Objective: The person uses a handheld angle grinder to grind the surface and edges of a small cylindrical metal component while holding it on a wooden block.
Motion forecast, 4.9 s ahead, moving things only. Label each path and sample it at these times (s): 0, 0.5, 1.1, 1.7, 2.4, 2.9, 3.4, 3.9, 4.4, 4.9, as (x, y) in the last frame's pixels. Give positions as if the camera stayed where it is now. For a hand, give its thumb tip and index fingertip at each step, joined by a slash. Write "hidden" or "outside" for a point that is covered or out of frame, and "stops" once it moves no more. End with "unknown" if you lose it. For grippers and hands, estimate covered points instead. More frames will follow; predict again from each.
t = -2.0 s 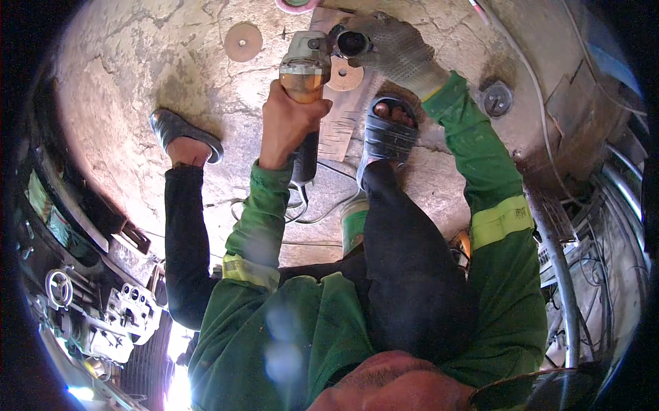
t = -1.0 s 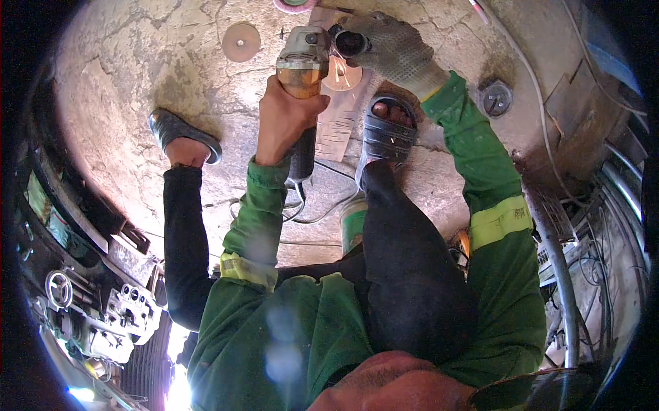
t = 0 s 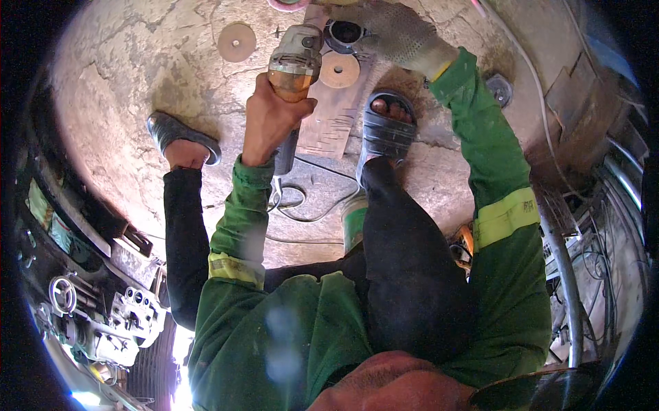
angle grinder: (291, 80) (301, 86) (301, 87) (304, 91) (302, 94) (292, 86) (298, 95) (288, 94) (290, 92) (296, 97)
small cylindrical metal component: (344, 33) (345, 31) (343, 28) (342, 27) (338, 29) (339, 30) (334, 30) (337, 31) (329, 34) (326, 33)
left hand: (312, 99)/(279, 82) (319, 105)/(285, 88) (322, 107)/(288, 92) (324, 110)/(289, 94) (322, 111)/(288, 98) (315, 104)/(281, 89) (321, 113)/(286, 99) (312, 111)/(278, 97) (312, 110)/(276, 96) (316, 115)/(282, 102)
right hand: (349, 37)/(334, 12) (349, 32)/(334, 9) (342, 31)/(342, 15) (338, 37)/(346, 18) (335, 36)/(345, 13) (332, 38)/(329, 6) (334, 42)/(335, 14) (334, 35)/(326, 10) (323, 33)/(319, 14) (323, 39)/(312, 16)

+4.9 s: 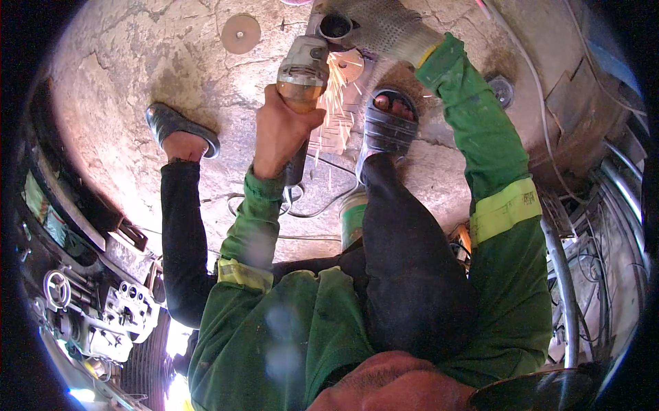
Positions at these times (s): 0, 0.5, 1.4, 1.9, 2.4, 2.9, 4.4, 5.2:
angle grinder: (301, 90) (297, 87) (307, 96) (279, 92) (286, 85) (291, 89) (298, 95) (278, 88)
left hand: (320, 109)/(285, 95) (319, 106)/(283, 93) (325, 118)/(291, 102) (302, 110)/(269, 97) (308, 105)/(274, 92) (312, 108)/(277, 96) (316, 114)/(283, 100) (300, 107)/(266, 94)
right hand: (331, 33)/(321, 10) (336, 34)/(340, 21) (333, 37)/(318, 9) (329, 32)/(318, 5) (327, 37)/(315, 10) (328, 39)/(315, 12) (329, 40)/(317, 11) (329, 40)/(321, 14)

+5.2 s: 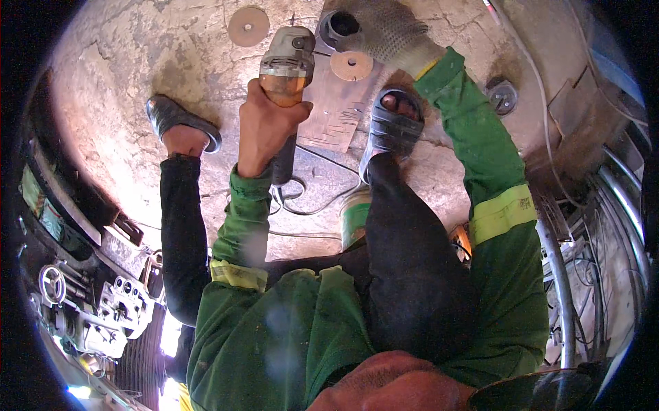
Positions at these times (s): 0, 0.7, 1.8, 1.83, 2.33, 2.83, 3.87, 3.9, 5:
angle grinder: (284, 83) (298, 83) (303, 89) (304, 89) (305, 92) (292, 93) (289, 81) (288, 81) (296, 86)
left hand: (307, 103)/(271, 90) (317, 105)/(282, 89) (321, 111)/(286, 92) (322, 112)/(287, 92) (323, 114)/(288, 96) (313, 112)/(277, 97) (310, 102)/(275, 89) (310, 102)/(275, 89) (315, 107)/(281, 91)

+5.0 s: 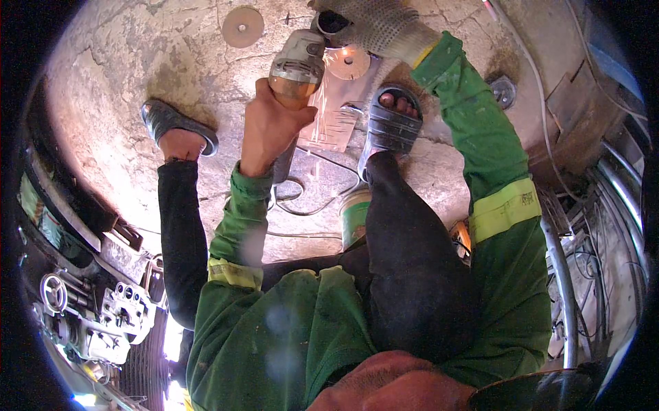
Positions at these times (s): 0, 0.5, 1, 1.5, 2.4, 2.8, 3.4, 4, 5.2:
angle grinder: (293, 85) (294, 86) (279, 72) (295, 82) (282, 78) (291, 87) (290, 86) (286, 84) (299, 90)
left hand: (312, 106)/(277, 91) (312, 106)/(277, 90) (298, 94)/(264, 78) (312, 105)/(278, 87) (301, 98)/(267, 83) (308, 109)/(274, 93) (309, 106)/(274, 91) (305, 105)/(271, 89) (316, 112)/(280, 95)
right hand: (333, 31)/(320, 3) (334, 31)/(322, 3) (338, 26)/(321, 3) (334, 30)/(320, 5) (346, 17)/(308, 6) stops

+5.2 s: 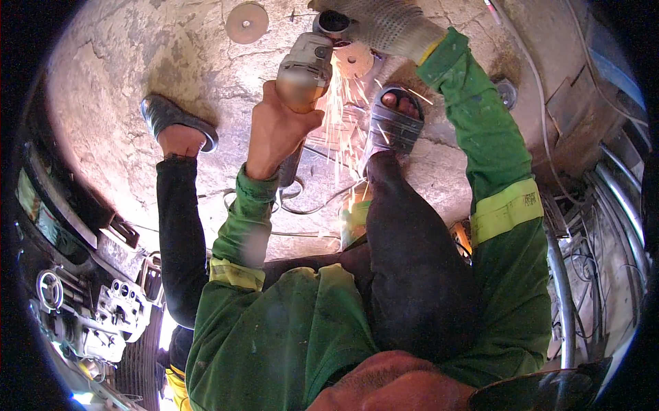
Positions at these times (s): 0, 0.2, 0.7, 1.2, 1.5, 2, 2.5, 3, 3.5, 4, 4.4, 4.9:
angle grinder: (301, 88) (294, 86) (295, 88) (298, 91) (295, 89) (294, 91) (299, 92) (279, 89) (298, 92) (300, 92) (298, 97) (283, 91)
left hand: (318, 110)/(282, 93) (314, 107)/(278, 92) (316, 109)/(280, 94) (319, 113)/(283, 96) (315, 112)/(280, 95) (315, 111)/(279, 98) (319, 114)/(283, 99) (302, 110)/(267, 97) (318, 113)/(282, 97) (320, 113)/(284, 97) (317, 116)/(283, 101) (305, 111)/(270, 98)
right hand: (350, 18)/(320, 2) (349, 20)/(323, 3) (340, 23)/(323, 3) (338, 26)/(321, 2) (340, 26)/(320, 1) (343, 26)/(322, 1) (337, 27)/(322, 1) (333, 24)/outside (331, 31)/(316, 1) (334, 35)/(318, 1) (331, 34)/(316, 0) (334, 26)/(308, 5)

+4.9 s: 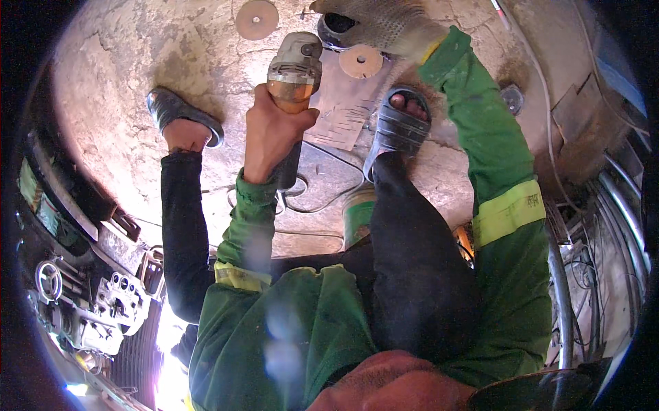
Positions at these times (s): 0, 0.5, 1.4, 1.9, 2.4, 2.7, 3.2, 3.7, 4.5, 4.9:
angle grinder: (291, 88) (300, 88) (306, 91) (310, 92) (305, 92) (301, 91) (311, 91) (311, 96) (302, 92) (283, 90)
left hand: (313, 109)/(278, 95) (321, 111)/(285, 92) (325, 112)/(289, 97) (324, 115)/(289, 98) (321, 115)/(286, 96) (322, 114)/(286, 96) (326, 115)/(291, 98) (327, 117)/(293, 99) (322, 114)/(286, 97) (308, 110)/(273, 97)
right hand: (346, 25)/(320, 3) (340, 30)/(319, 5) (344, 33)/(321, 4) (344, 25)/(324, 3) (339, 27)/(319, 4) (341, 26)/(320, 4) (343, 29)/(319, 0) (342, 34)/(321, 4) (343, 39)/(326, 1) (344, 33)/(323, 8)

